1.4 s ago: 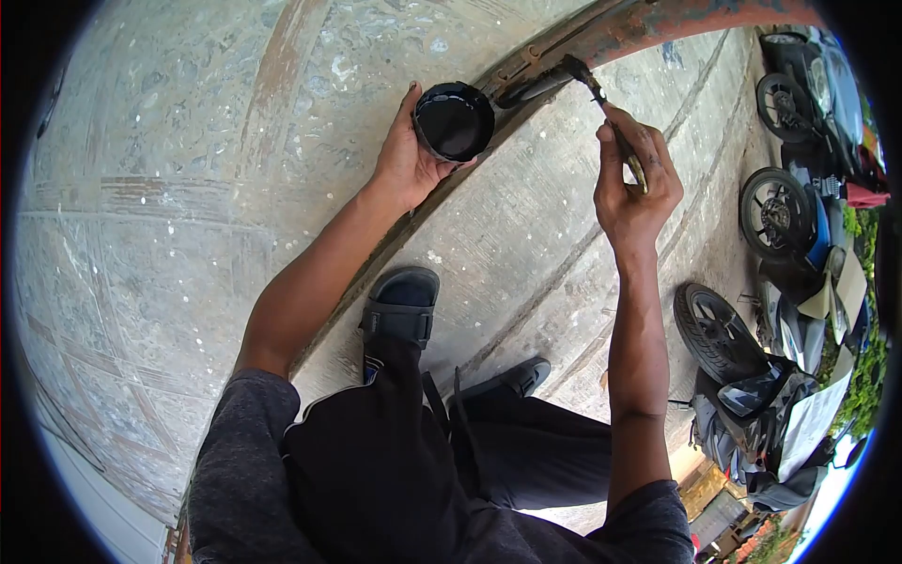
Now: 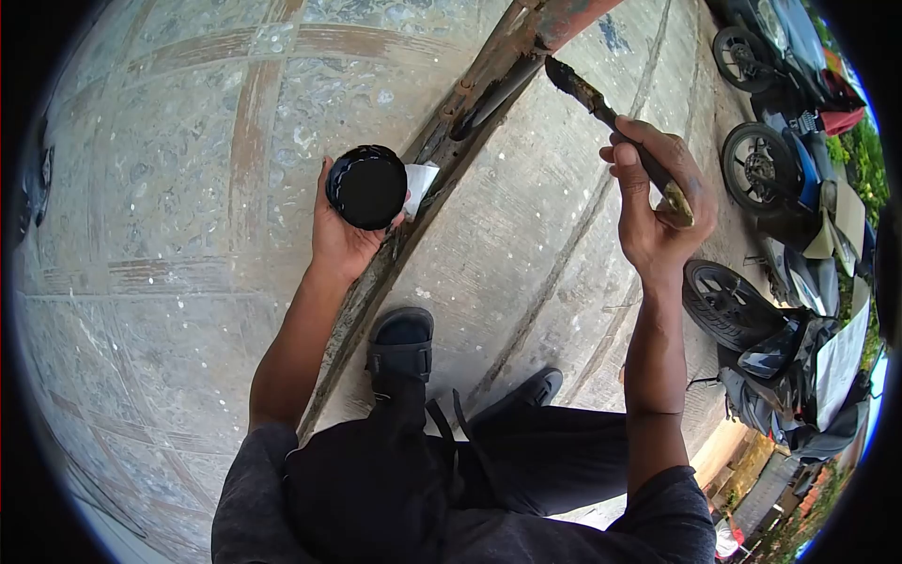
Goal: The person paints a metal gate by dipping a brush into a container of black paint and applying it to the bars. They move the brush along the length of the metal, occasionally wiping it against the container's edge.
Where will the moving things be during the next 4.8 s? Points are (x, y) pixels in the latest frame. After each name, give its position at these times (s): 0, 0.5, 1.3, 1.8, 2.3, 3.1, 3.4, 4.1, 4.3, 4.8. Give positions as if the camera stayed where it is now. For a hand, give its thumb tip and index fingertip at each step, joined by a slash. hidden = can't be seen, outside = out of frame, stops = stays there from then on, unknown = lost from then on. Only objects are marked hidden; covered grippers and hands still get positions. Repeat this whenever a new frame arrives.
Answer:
round black paint container: (368, 188) (341, 214) (355, 204) (343, 212) (344, 214) (361, 215) (364, 217) (354, 239) (337, 255) (351, 256)
paintbrush with gold-tipped handle: (615, 124) (507, 165) (460, 171) (449, 156) (445, 157) (498, 136) (597, 97) (599, 145) (622, 113) (586, 117)
left hand: (323, 162)/(382, 162) (306, 191)/(359, 177) (312, 177)/(370, 174) (295, 182)/(359, 179) (298, 187)/(358, 179) (312, 182)/(379, 182) (314, 184)/(380, 180) (315, 207)/(381, 202) (303, 218)/(368, 209) (334, 228)/(375, 201)
right hand: (619, 145)/(624, 122) (517, 166)/(511, 162) (460, 174)/(458, 160) (441, 155)/(445, 144) (440, 157)/(440, 148) (494, 138)/(488, 129) (594, 128)/(585, 110) (608, 150)/(603, 135) (645, 152)/(630, 126) (596, 117)/(583, 109)

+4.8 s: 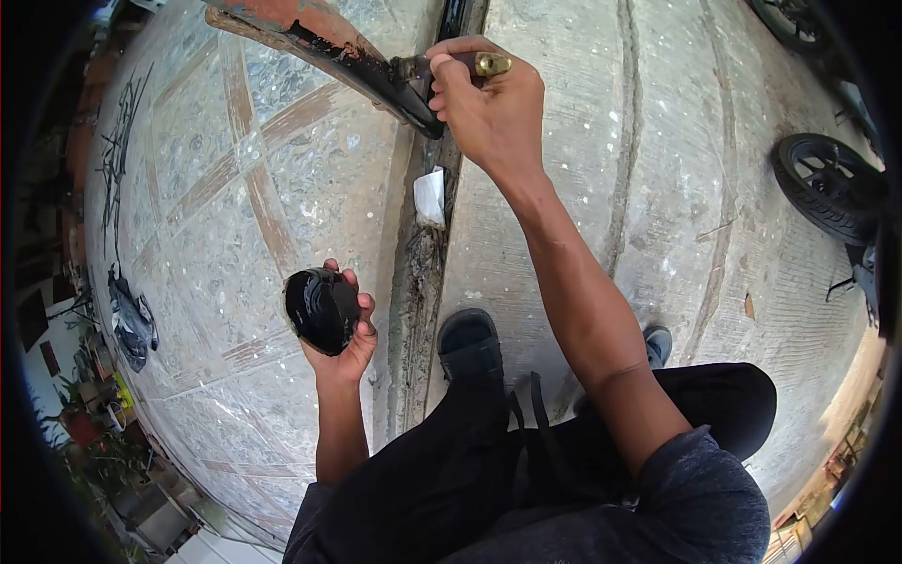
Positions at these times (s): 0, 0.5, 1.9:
round black paint container: (323, 310) (327, 305) (340, 300)
paintbrush with gold-tipped handle: (444, 66) (440, 34) (471, 90)
left hand: (300, 296)/(326, 259) (305, 290)/(333, 255) (318, 281)/(351, 250)
right hand: (449, 58)/(438, 60) (456, 20)/(439, 23) (468, 90)/(459, 91)

